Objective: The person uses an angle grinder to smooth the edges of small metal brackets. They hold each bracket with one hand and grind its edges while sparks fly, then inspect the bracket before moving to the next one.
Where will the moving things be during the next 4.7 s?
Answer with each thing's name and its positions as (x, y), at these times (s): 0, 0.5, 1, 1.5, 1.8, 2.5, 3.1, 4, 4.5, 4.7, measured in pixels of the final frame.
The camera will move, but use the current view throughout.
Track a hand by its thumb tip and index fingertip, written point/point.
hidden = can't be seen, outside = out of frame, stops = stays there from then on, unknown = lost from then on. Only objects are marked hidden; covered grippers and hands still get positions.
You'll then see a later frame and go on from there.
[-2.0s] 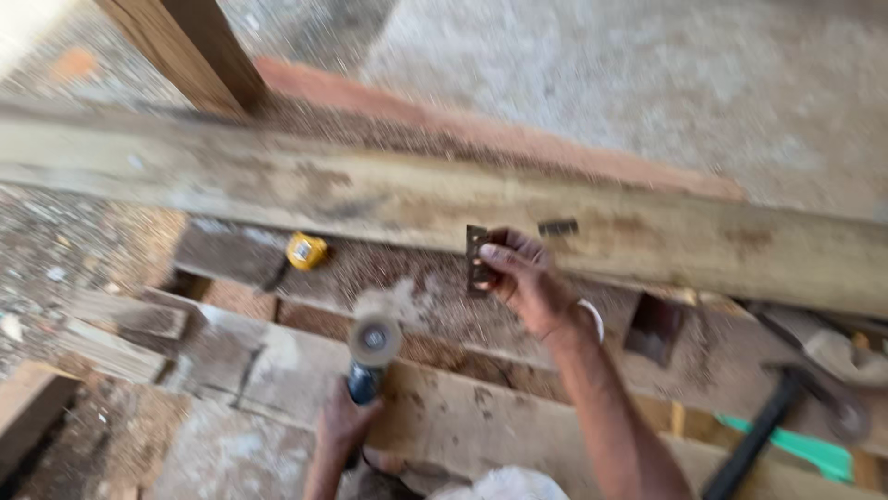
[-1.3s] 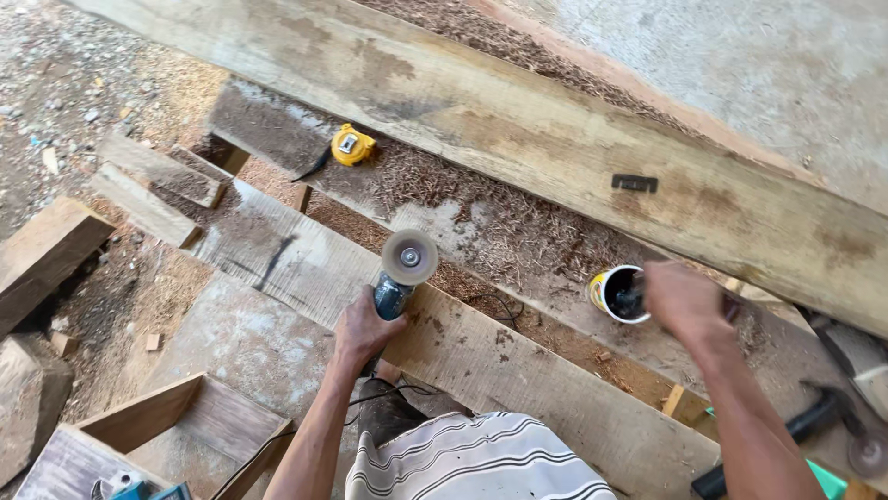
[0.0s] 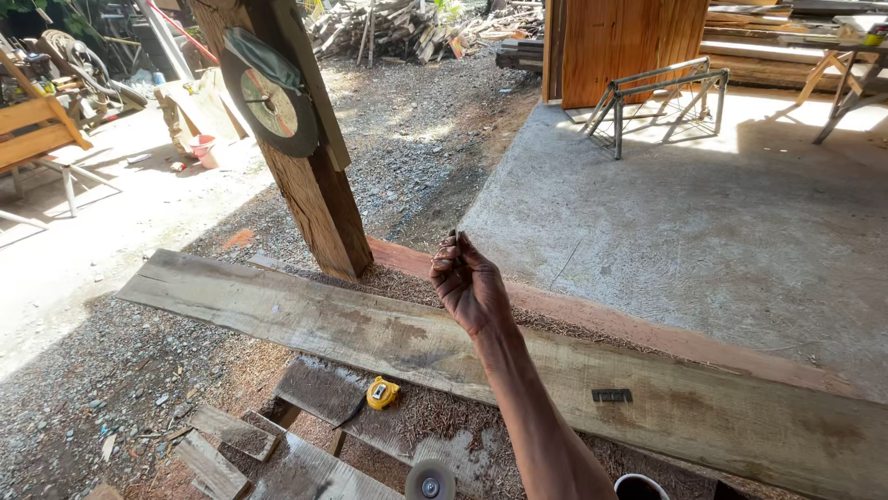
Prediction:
small slotted metal bracket: (455, 250) (469, 241) (481, 435) (466, 474) (464, 473) (464, 491) outside outside outside outside
right hand: (462, 240)/(454, 239) (474, 239)/(465, 238) (485, 426)/(488, 424) (468, 468)/(472, 466) (462, 468)/(468, 465) (465, 483)/(470, 479) (467, 499)/(472, 496) outside outside outside

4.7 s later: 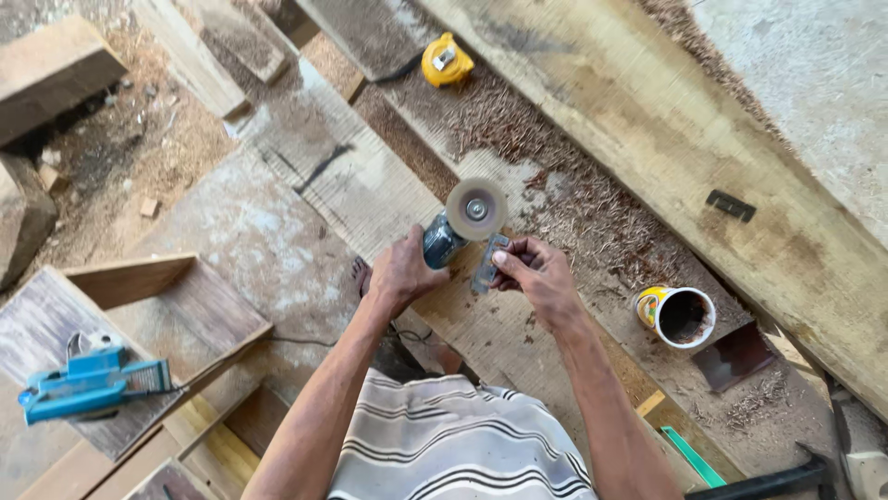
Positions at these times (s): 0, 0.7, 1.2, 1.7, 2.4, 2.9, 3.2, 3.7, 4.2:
small slotted metal bracket: (490, 262) (599, 208) (671, 207) (679, 221) (672, 226) (708, 239) (596, 217) (524, 199) (522, 193)
right hand: (501, 257)/(500, 254) (614, 216)/(622, 205) (666, 237)/(701, 238) (677, 247)/(689, 241) (683, 242)/(689, 242) (698, 238)/(685, 220) (611, 213)/(593, 197) (531, 201)/(530, 198) (524, 193)/(527, 192)

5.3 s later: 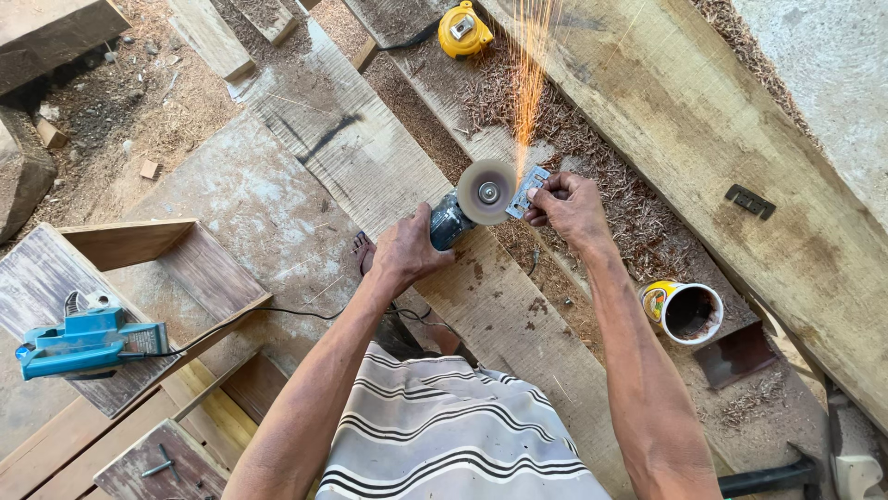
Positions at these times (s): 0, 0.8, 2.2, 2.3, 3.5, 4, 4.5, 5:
small slotted metal bracket: (527, 192) (523, 205) (612, 252) (611, 252) (532, 176) (529, 179) (525, 190) (517, 202)
right hand: (532, 192)/(534, 190) (528, 205)/(531, 205) (622, 247)/(603, 254) (621, 246)/(603, 252) (539, 171)/(538, 171) (533, 173)/(536, 173) (530, 185)/(533, 186) (525, 200)/(528, 200)

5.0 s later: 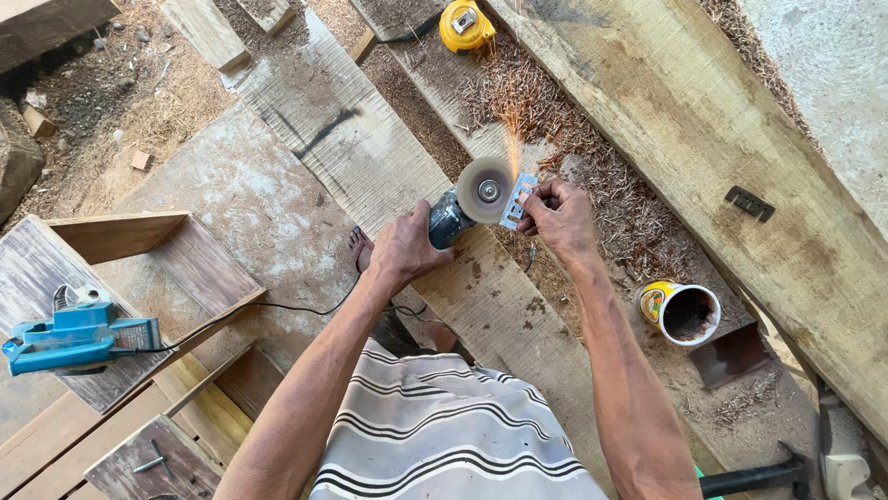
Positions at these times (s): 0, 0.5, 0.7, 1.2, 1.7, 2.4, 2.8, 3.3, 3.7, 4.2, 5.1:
small slotted metal bracket: (518, 201) (513, 213) (512, 218) (504, 234) (578, 218) (636, 169) (640, 164) (715, 265) (671, 253) (622, 238) (535, 179)
right hand: (525, 199)/(528, 199) (520, 209)/(523, 211) (519, 216)/(522, 217) (511, 233)/(512, 233) (597, 216)/(581, 216) (653, 171)/(639, 171) (654, 168)/(640, 167) (722, 264)/(713, 262) (669, 311)/(672, 316) (628, 243)/(638, 227) (539, 176)/(542, 172)

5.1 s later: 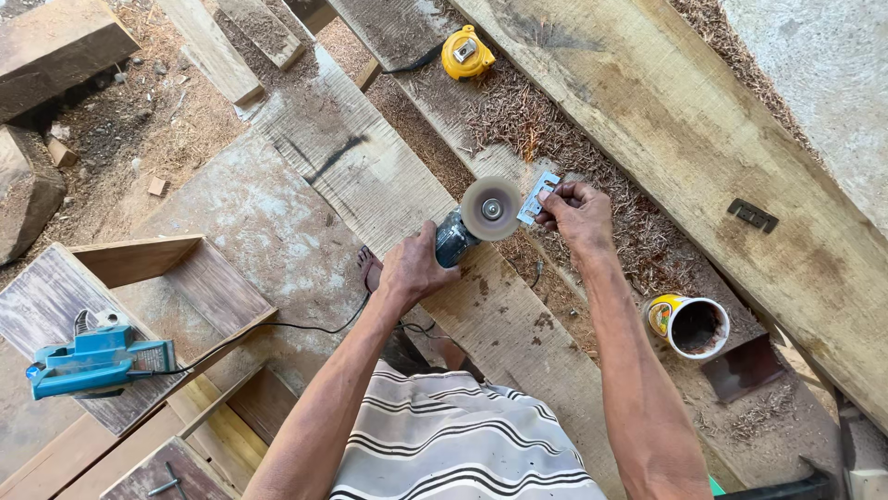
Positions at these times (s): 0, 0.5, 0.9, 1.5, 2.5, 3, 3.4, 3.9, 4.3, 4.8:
small slotted metal bracket: (538, 199) (528, 210) (523, 219) (513, 239) (592, 283) (656, 308) (675, 313) (703, 316) (677, 312) (780, 269)
right hand: (542, 196)/(545, 192) (535, 209)/(539, 207) (528, 217)/(532, 215) (518, 239)/(522, 237) (601, 288)/(594, 276) (644, 328)/(664, 326) (662, 331)/(680, 326) (697, 326)/(702, 306) (672, 310)/(664, 301) (779, 263)/(772, 259)

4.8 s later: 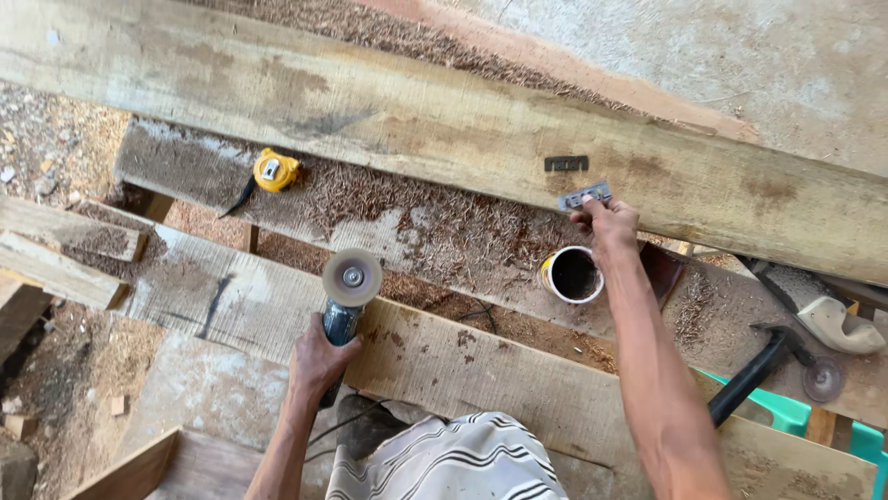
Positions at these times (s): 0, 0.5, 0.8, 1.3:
angle grinder: (343, 315) (331, 307) (310, 303) (324, 328)
small slotted metal bracket: (584, 196) (601, 188) stops
left hand: (359, 339)/(329, 327) (358, 319)/(332, 313) (335, 290)/(331, 297) (336, 308)/(339, 313)
right hand: (584, 191)/(580, 191) (480, 333)/(480, 321) (412, 407)/(402, 382) (426, 368)/(449, 342)

